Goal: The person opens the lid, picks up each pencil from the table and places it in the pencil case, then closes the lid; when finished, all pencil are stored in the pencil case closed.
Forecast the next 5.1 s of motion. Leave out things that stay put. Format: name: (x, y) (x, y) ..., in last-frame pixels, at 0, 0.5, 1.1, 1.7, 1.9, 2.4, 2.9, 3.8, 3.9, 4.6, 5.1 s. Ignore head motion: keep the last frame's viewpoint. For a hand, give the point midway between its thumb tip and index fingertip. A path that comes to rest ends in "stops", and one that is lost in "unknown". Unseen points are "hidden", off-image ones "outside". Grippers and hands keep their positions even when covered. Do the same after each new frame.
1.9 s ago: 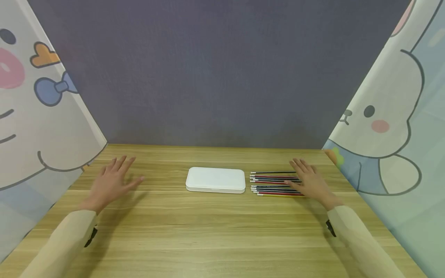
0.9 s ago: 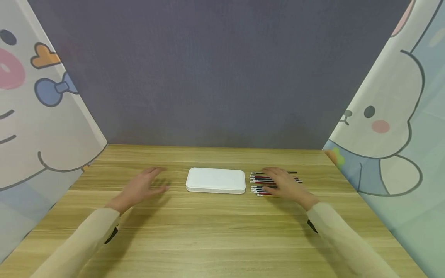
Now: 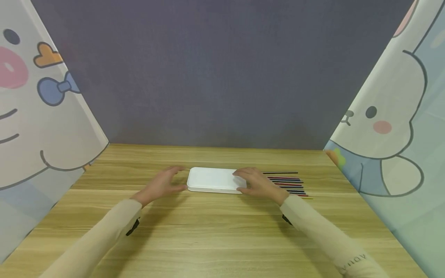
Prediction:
left hand: (183, 180) (189, 181) stops
right hand: (235, 185) (225, 187) (218, 189) stops

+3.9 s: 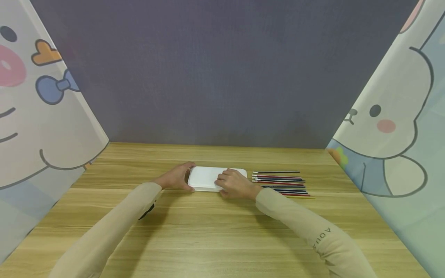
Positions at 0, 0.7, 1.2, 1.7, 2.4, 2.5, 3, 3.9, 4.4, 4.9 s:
right hand: (217, 190) (215, 190) (215, 190) (215, 190) (216, 189) (216, 188) (217, 181) (219, 162) (221, 155) (221, 150)

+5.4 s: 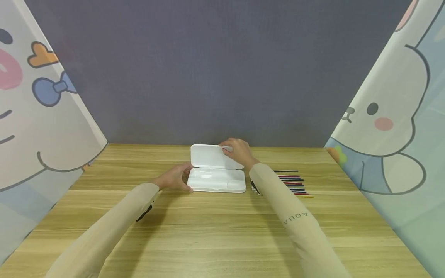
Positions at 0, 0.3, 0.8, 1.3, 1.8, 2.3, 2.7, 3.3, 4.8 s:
yellow pencil: (303, 196) (303, 196) (303, 196) (303, 196) (303, 196) (303, 196) (303, 196) (303, 196) (285, 196)
right hand: (220, 148) (220, 148) (219, 150) (221, 150) (232, 149) (250, 162) (261, 179) (274, 193) (278, 200)

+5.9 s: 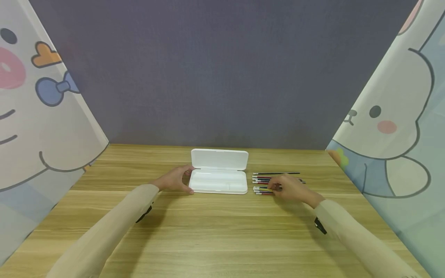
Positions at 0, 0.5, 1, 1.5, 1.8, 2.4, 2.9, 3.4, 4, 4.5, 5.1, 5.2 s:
yellow pencil: (281, 190) (264, 183) (249, 178) (233, 177) (226, 176) (221, 176) stops
right hand: (273, 194) (254, 186) (238, 181) (222, 179) (216, 178) (209, 178) (208, 180) (209, 179) (220, 180) (240, 184) (261, 194) (265, 195)

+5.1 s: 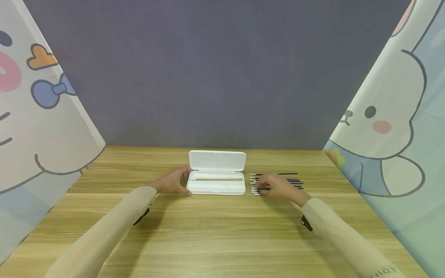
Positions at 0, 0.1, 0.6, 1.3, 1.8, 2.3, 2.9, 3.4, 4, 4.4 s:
red pencil: (268, 195) (268, 195) (268, 195) (281, 196) (281, 197) (281, 198) (270, 187) (251, 181) (232, 179) (222, 178)
right hand: (259, 194) (262, 195) (275, 198) (277, 200) (276, 201) (277, 201) (266, 191) (246, 184) (225, 181) (214, 181)

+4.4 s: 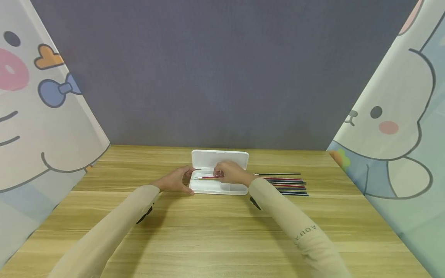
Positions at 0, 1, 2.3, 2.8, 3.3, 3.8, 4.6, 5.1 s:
dark blue pencil: (284, 194) (284, 194) (284, 194) (284, 194) (284, 194) (280, 195) (280, 192) (265, 185)
right hand: (216, 180) (212, 181) (249, 184) (269, 192) (276, 197) (278, 198) (277, 196) (261, 186)

